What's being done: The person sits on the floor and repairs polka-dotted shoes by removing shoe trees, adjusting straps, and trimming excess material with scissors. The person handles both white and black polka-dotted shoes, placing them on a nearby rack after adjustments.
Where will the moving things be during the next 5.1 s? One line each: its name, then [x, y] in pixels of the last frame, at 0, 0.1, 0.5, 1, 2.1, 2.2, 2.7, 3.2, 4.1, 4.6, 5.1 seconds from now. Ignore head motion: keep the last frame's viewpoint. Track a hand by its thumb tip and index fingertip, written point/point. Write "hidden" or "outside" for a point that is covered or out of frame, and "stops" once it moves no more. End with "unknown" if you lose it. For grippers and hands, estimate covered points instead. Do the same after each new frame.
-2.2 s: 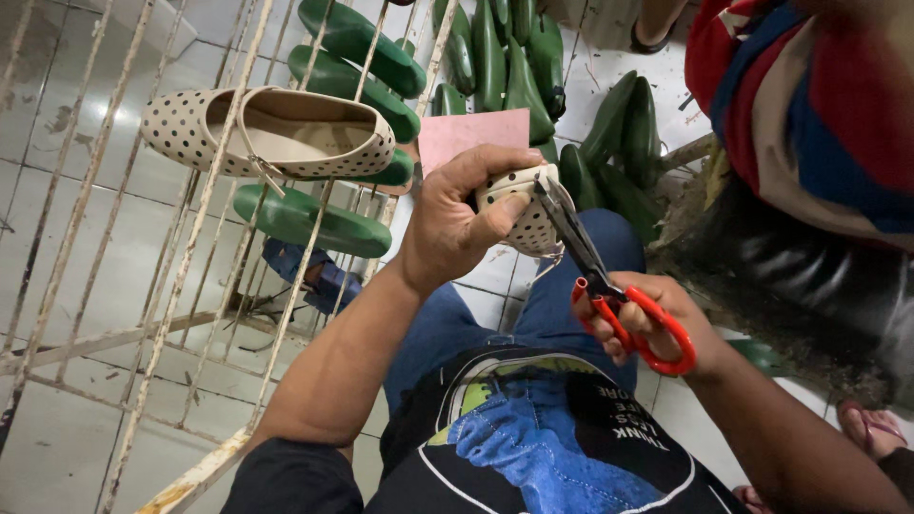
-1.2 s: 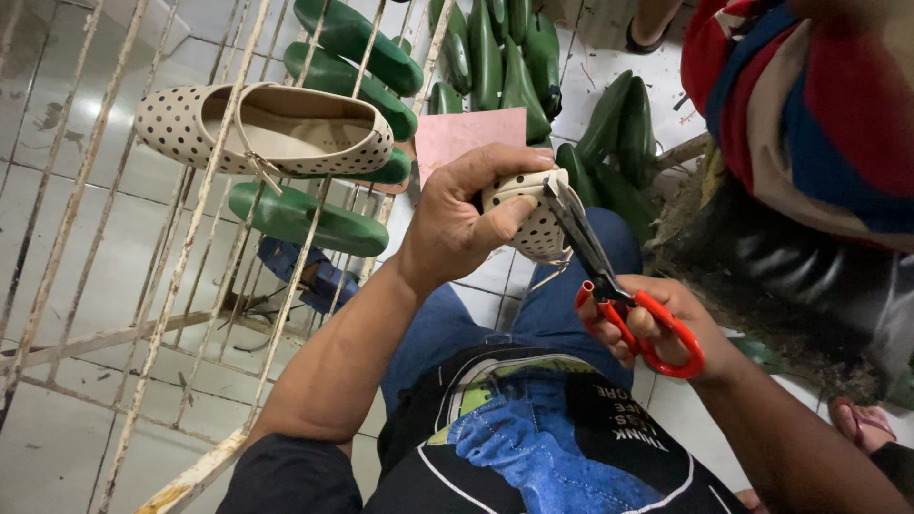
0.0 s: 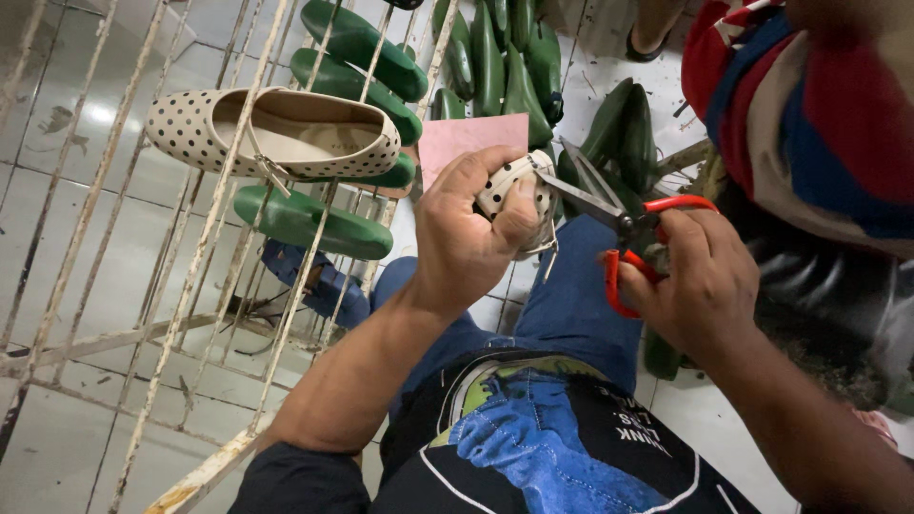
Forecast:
red-handled scissors: [628, 228] [627, 229] [623, 228] [622, 216] [625, 207] [623, 207] [624, 213] [572, 223] [670, 207] [611, 303] [622, 288]
white polka-dot shoe: [517, 188] [516, 186] [513, 182] [510, 177] [509, 177] [507, 179] [508, 184] [537, 175] [515, 173] [523, 147] [555, 154]
left hand: [528, 184]/[516, 151] [527, 183]/[514, 153] [527, 180]/[511, 149] [532, 180]/[508, 144] [530, 175]/[510, 143] [533, 177]/[510, 142] [527, 175]/[513, 145] [532, 150]/[528, 121] [481, 160]/[537, 172] [498, 164]/[549, 152] [520, 165]/[570, 157]
right hand: [613, 262]/[661, 221] [613, 263]/[658, 222] [608, 266]/[651, 221] [609, 254]/[655, 214] [626, 243]/[665, 203] [629, 248]/[663, 205] [632, 257]/[663, 221] [558, 263]/[569, 217] [621, 251]/[680, 199] [660, 343]/[585, 318] [683, 293]/[602, 301]

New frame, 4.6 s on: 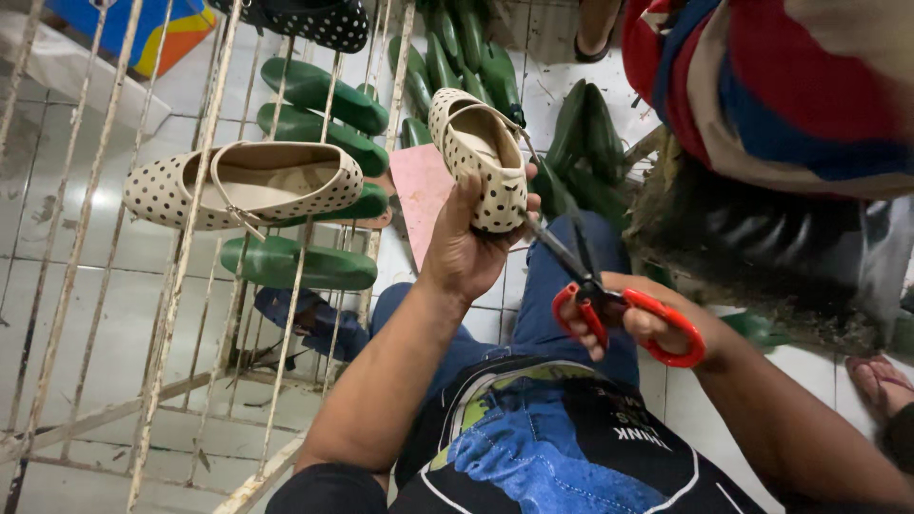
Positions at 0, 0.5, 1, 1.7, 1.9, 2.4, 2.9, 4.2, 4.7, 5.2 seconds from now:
red-handled scissors: [593, 291] [603, 275] [605, 280] [607, 271] [607, 270] [603, 272] [597, 266] [501, 117] [431, 125] [372, 132]
white polka-dot shoe: [481, 157] [512, 159] [526, 160] [518, 159] [518, 160] [520, 156] [516, 154] [467, 200] [444, 219] [430, 243]
left hand: [459, 177]/[509, 158] [480, 174]/[528, 159] [489, 170]/[549, 154] [486, 166]/[538, 159] [489, 167]/[539, 162] [488, 165]/[538, 156] [487, 164]/[538, 156] [439, 193]/[477, 187] [413, 230]/[459, 225] [406, 253]/[419, 240]
right hand: [644, 321]/[573, 312] [660, 271]/[587, 292] [664, 278]/[586, 318] [665, 271]/[591, 299] [660, 269]/[588, 306] [663, 267]/[585, 302] [650, 276]/[586, 305] [509, 150]/[521, 106] unknown

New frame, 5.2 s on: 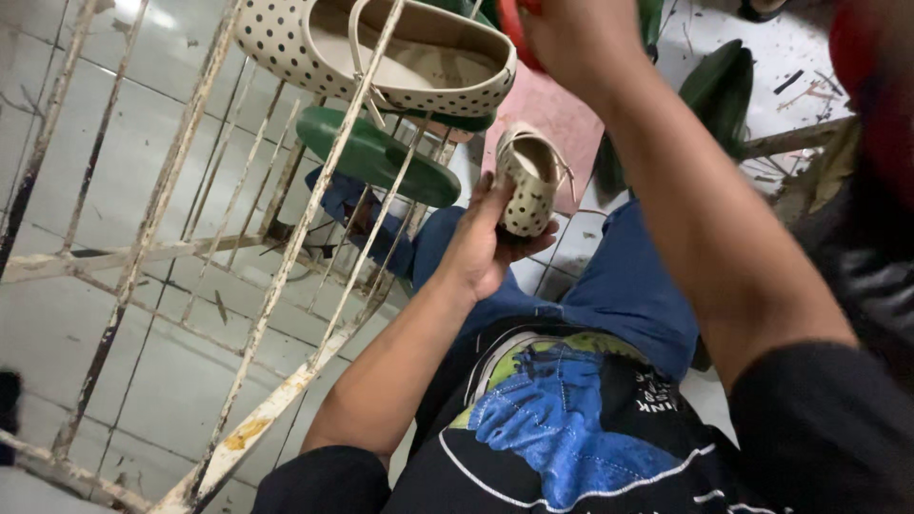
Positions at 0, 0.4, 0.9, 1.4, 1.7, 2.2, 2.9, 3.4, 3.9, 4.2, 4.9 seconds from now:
red-handled scissors: [514, 26] [651, 171] [679, 225] [716, 228] [742, 223] [772, 220] [746, 217] [738, 222] [765, 238] [792, 235] [782, 240]
white polka-dot shoe: [527, 180] [604, 217] [583, 207] [637, 125] [663, 105] [683, 101] [683, 105] [681, 116] [656, 124] [663, 125] [664, 126]
left hand: [501, 184]/[512, 172] [578, 209]/[563, 179] [561, 177]/[583, 170] [625, 162]/[630, 150] [649, 153]/[658, 147] [668, 141]/[683, 134] [658, 140]/[677, 135] [651, 146]/[666, 141] [682, 167]/[692, 162] stops
right hand: [509, 4]/[530, 8] [622, 218]/[629, 173] [649, 268]/[686, 215] [674, 265]/[735, 218] [707, 258]/[765, 219] [718, 253]/[787, 215] [716, 256]/[763, 210] [712, 255]/[747, 236] [728, 276]/[771, 221] [732, 279]/[809, 231] [747, 286]/[785, 233]

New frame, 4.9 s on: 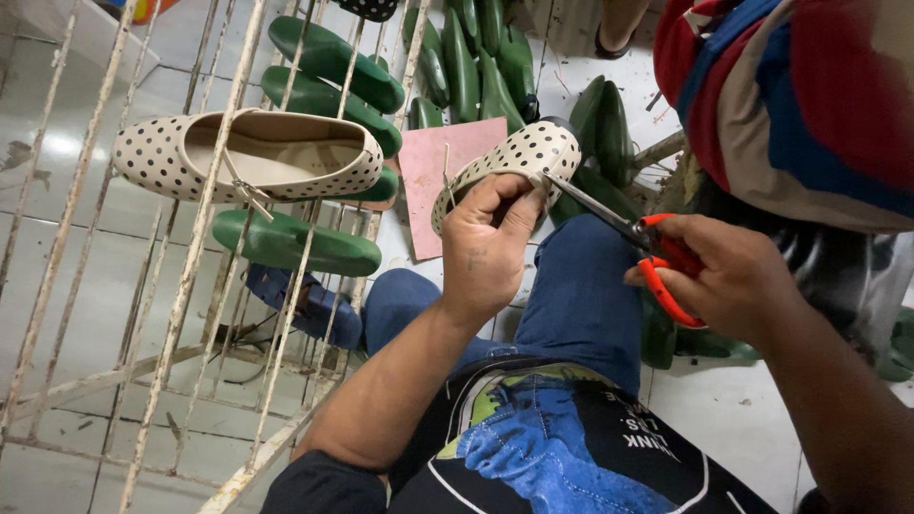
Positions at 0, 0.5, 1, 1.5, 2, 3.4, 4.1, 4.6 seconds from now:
red-handled scissors: [641, 236] [638, 238] [636, 241] [628, 188] [459, 99] [310, 48] stops
white polka-dot shoe: [511, 166] [513, 167] [516, 170] [509, 222] [462, 237] [395, 141] [267, 221] [541, 156]
white polka-dot shoe: [249, 156] [249, 156] [249, 156] [249, 156] [249, 156] [257, 226] [302, 324] [449, 206]
left hand: [541, 193]/[546, 191] [538, 198]/[545, 192] [538, 200]/[546, 198] [556, 257]/[528, 225] [515, 292]/[497, 264] [382, 290]/[369, 281] [221, 389]/[266, 320] [385, 211]/[470, 179]
right hand: [642, 280]/[656, 227] [646, 275]/[657, 226] [647, 281]/[660, 237] [612, 227]/[642, 184] [471, 139]/[499, 93] [500, 153]/[469, 143] [374, 299]/[351, 262] [584, 322]/[604, 300]

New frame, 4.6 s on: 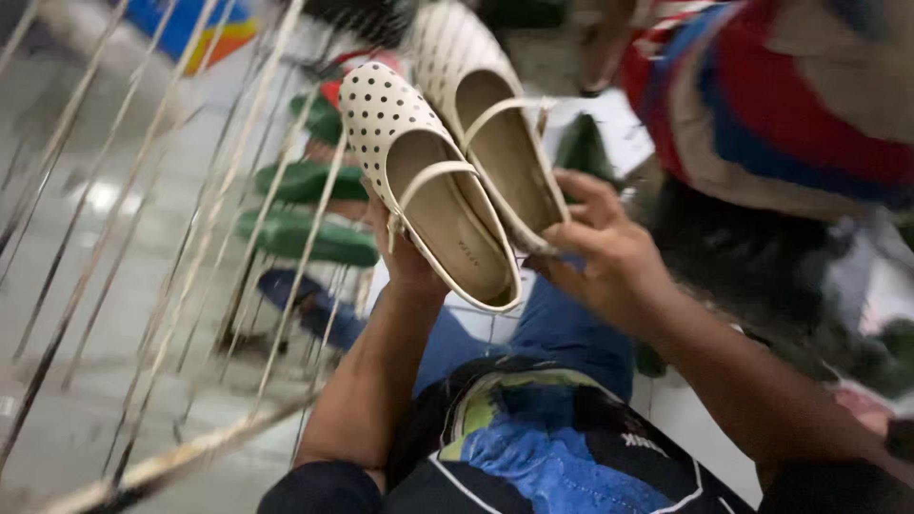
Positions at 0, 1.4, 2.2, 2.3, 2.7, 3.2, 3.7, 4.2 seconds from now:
pair of black polka-dot shoes: [357, 20] [357, 20] outside outside outside hidden hidden hidden
left hand: [373, 180]/[440, 154] [477, 58]/[446, 33] outside outside outside unknown

